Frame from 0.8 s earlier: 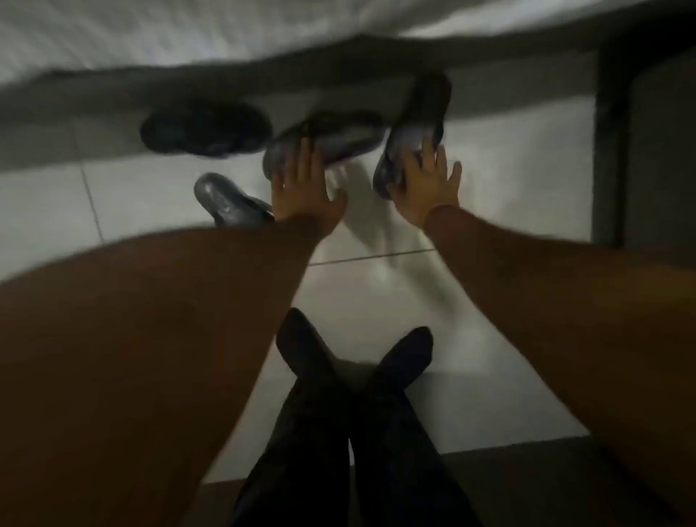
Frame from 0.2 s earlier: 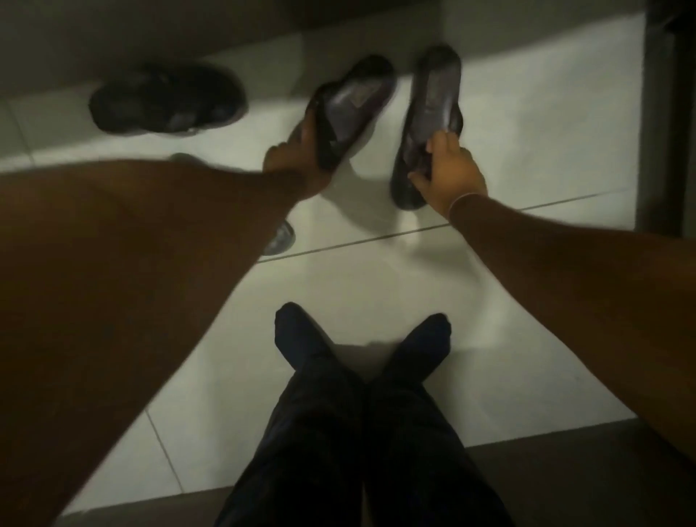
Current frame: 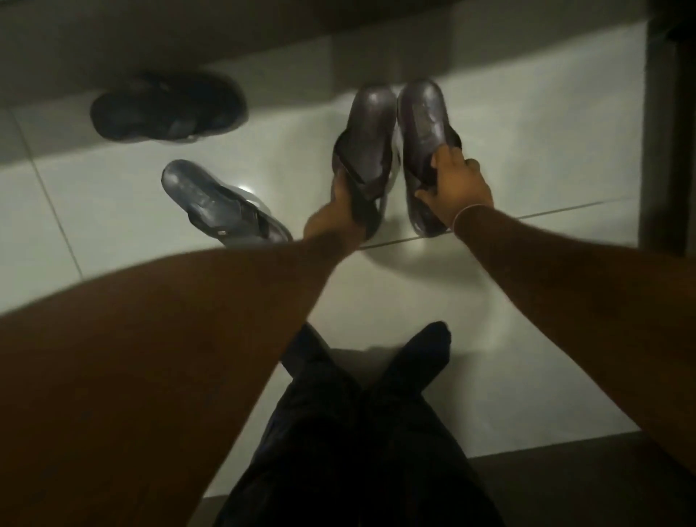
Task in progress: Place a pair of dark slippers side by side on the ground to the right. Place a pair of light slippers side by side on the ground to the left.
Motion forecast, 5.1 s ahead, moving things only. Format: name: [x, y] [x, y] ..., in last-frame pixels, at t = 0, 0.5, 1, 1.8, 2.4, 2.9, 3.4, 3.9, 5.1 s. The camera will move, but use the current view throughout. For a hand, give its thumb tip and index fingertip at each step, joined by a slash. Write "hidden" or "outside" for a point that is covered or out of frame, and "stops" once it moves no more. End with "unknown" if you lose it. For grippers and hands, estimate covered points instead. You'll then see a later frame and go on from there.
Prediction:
dark brown slipper: [365, 159] [380, 161] [383, 165] [385, 163] [373, 150] stops
dark brown slipper: [428, 155] [434, 148] [437, 162] [438, 149] [425, 135] stops
gray-blue slipper: [224, 211] [224, 211] [224, 211] [224, 211] [224, 211] [226, 217] [205, 220] [159, 225] [147, 212]
gray-blue slipper: [169, 108] [169, 108] [169, 108] [169, 108] [169, 108] [169, 108] [167, 108] [182, 143] [203, 199]
left hand: [365, 215]/[341, 168] [385, 210]/[362, 172] [400, 219]/[370, 176] [398, 209]/[372, 175] [335, 202]/[336, 164] [183, 144]/[173, 130] [229, 246]/[201, 221] [173, 266]/[162, 232] [148, 257]/[151, 229]
right hand: [421, 194]/[440, 159] [417, 188]/[434, 157] [426, 207]/[432, 187] [429, 195]/[433, 177] [404, 187]/[414, 164] [232, 223]/[232, 196] [209, 157]/[186, 128] [208, 191]/[184, 160] [190, 263]/[187, 229]

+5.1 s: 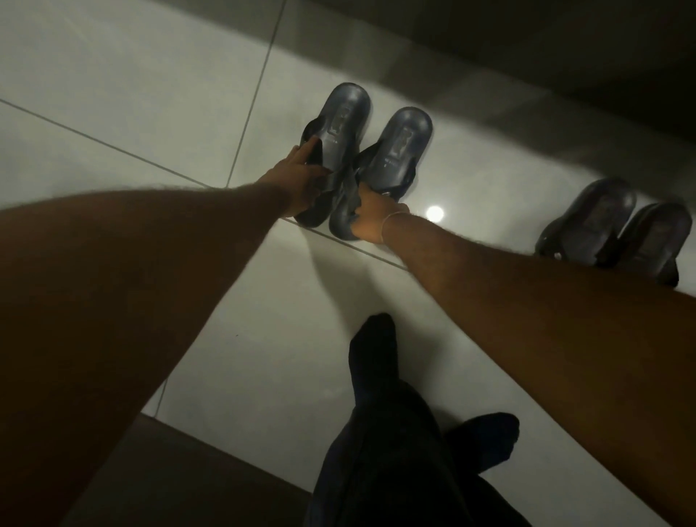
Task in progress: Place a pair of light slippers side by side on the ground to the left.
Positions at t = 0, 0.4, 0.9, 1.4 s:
right hand: [355, 223]/[363, 191] [351, 228]/[355, 182] [352, 227]/[356, 180] [359, 212]/[363, 161]

